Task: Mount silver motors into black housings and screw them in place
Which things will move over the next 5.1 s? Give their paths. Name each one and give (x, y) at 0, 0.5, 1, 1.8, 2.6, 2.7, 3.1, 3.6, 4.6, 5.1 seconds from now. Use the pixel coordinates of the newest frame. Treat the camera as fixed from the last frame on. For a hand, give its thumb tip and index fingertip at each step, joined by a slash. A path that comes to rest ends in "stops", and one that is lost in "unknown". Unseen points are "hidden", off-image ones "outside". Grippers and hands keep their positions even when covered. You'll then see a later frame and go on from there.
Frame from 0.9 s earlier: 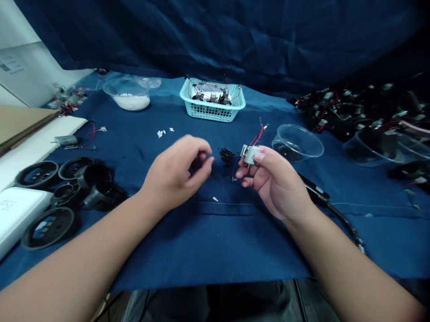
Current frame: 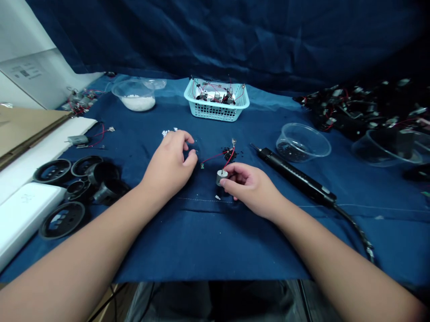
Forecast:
silver motor with wires: (222, 178) (225, 178) (226, 183) (223, 194) (223, 192) (222, 194) (225, 193) (220, 191) (220, 196) (220, 195)
small white gear: (218, 197) (218, 198) (218, 199) (214, 200) stops
left hand: (194, 153)/(196, 148) (220, 199)/(211, 196) (218, 205)/(218, 200) (211, 202)/(209, 201) (209, 205)/(209, 201) (209, 206)/(209, 201) (206, 206)/(207, 201) (204, 202)/(201, 202) (205, 203)/(204, 202) (208, 204)/(205, 204)
right hand: (219, 182)/(220, 179) (224, 183)/(223, 175) (224, 187)/(220, 176) (223, 202)/(224, 190) (221, 199)/(221, 191) (220, 200)/(221, 192) (220, 194)/(221, 188) (219, 202)/(220, 188) (220, 205)/(221, 194) (222, 203)/(221, 192)

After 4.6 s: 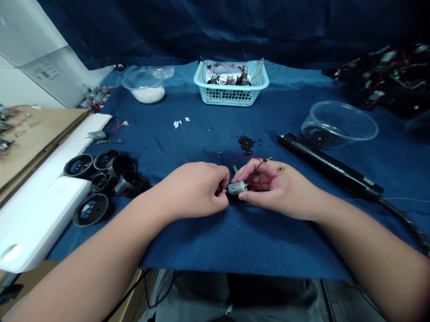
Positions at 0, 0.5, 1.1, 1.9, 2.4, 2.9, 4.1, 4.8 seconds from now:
silver motor with wires: (237, 188) (238, 187) (239, 191) (244, 191) stops
small white gear: (224, 191) (227, 191) (230, 193) (234, 196) hidden hidden hidden hidden
left hand: (221, 195)/(220, 194) (224, 196)/(221, 195) (228, 199)/(221, 200) (230, 199)/(227, 201) (234, 202)/(228, 201) stops
right hand: (238, 197)/(239, 185) (240, 195)/(239, 183) (241, 201)/(240, 188) (245, 203)/(248, 186) (244, 203)/(245, 192) (237, 206)/(238, 198) (240, 205)/(241, 195) (239, 203)/(241, 195)

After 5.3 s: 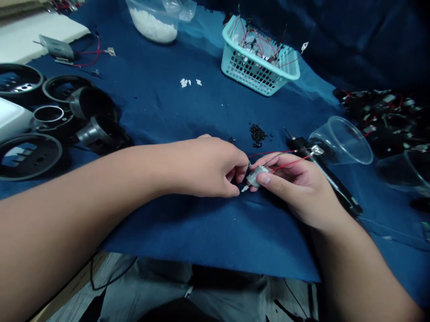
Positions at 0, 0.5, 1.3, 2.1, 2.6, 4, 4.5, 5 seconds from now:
silver motor with wires: (257, 176) (258, 190) (254, 195) (251, 192) (252, 196) hidden hidden (271, 178)
left hand: (235, 189)/(234, 187) (259, 192)/(238, 185) (253, 198)/(240, 182) (259, 189)/(258, 186) (253, 190)/(252, 202) (253, 196)/(252, 209) (248, 197)/(249, 208) (284, 170)/(276, 161)
right hand: (253, 179)/(252, 172) (250, 198)/(256, 188) (244, 204)/(254, 186) (262, 203)/(258, 193) (261, 201)/(260, 197) (256, 201)/(256, 203) (254, 199)/(256, 205) (274, 176)/(282, 172)

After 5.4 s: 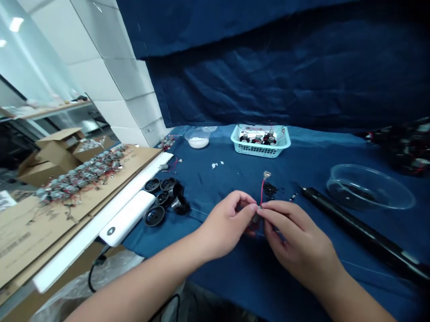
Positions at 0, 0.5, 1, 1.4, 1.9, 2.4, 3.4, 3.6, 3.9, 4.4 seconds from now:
silver motor with wires: (256, 216) (268, 223) (277, 215) (277, 212) (279, 198) (263, 208) (263, 216) (264, 218) (264, 219) (269, 218)
black round housing: (180, 207) (181, 206) (182, 204) (197, 204) (253, 184) (246, 193) (252, 207) (254, 210) (256, 214) (261, 218)
small white gear: hidden hidden hidden hidden (274, 189) (257, 201) hidden hidden hidden (259, 215)
left hand: (262, 204)/(256, 207) (203, 209)/(202, 197) (185, 210)/(181, 192) (196, 211)/(201, 193) (254, 193)/(245, 196) (240, 186)/(256, 184) (250, 190)/(262, 207) (253, 194)/(262, 213) (257, 198)/(265, 217) (287, 253)/(269, 206)
right hand: (269, 221)/(256, 210) (268, 225)/(267, 212) (272, 222)/(271, 207) (270, 218)/(277, 212) (275, 205)/(272, 198) (263, 212)/(259, 211) (257, 220)/(261, 220) (256, 223)/(264, 225) (258, 223)/(266, 225) (266, 226)/(272, 216)

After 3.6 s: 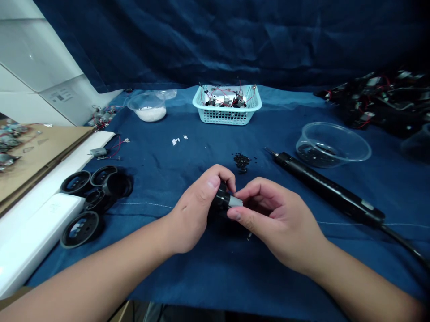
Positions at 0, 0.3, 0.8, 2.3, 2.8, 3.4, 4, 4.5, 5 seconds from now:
black round housing: (221, 196) (224, 199) (226, 205) (258, 278) (240, 242) (221, 163) (242, 181) (252, 190) (252, 190)
black electric screwdriver: (328, 189) (328, 189) (328, 189) (328, 189) (328, 189) (328, 189) (323, 185) outside outside
small white gear: hidden hidden (228, 202) (252, 264) (239, 235) hidden hidden hidden hidden
left hand: (217, 173)/(232, 196) (223, 178)/(237, 200) (268, 255)/(240, 187) outside/(282, 268) (275, 288)/(273, 228) (213, 179)/(223, 157) (295, 184)/(314, 167) outside (238, 155)/(235, 160)
right hand: (225, 213)/(236, 210) (227, 211)/(238, 210) (238, 217)/(244, 198) unknown

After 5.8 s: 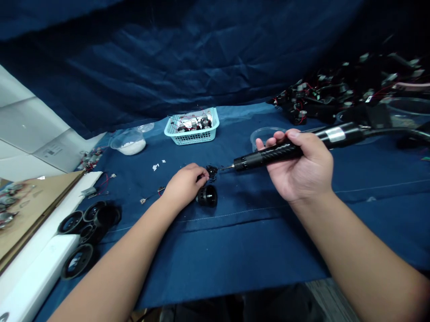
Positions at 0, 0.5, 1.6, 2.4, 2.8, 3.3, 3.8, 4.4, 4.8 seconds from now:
black electric screwdriver: (296, 148) (293, 150) (291, 150) (313, 151) (311, 152) (310, 152) (310, 149) (305, 152) (305, 151)
left hand: (206, 178)/(208, 181) (206, 178)/(208, 181) (207, 176)/(207, 178) (220, 179)/(219, 176) (223, 180)/(219, 177) (223, 180)/(222, 177) (209, 181)/(209, 177) (221, 180)/(224, 178) (224, 181)/(220, 179)
right hand: (291, 132)/(293, 136) (285, 136)/(289, 139) (283, 137)/(287, 141) (322, 127)/(318, 131) (323, 127)/(321, 130) (321, 126)/(317, 130) (317, 129)/(314, 132) (309, 130)/(307, 135) (309, 129)/(308, 135)

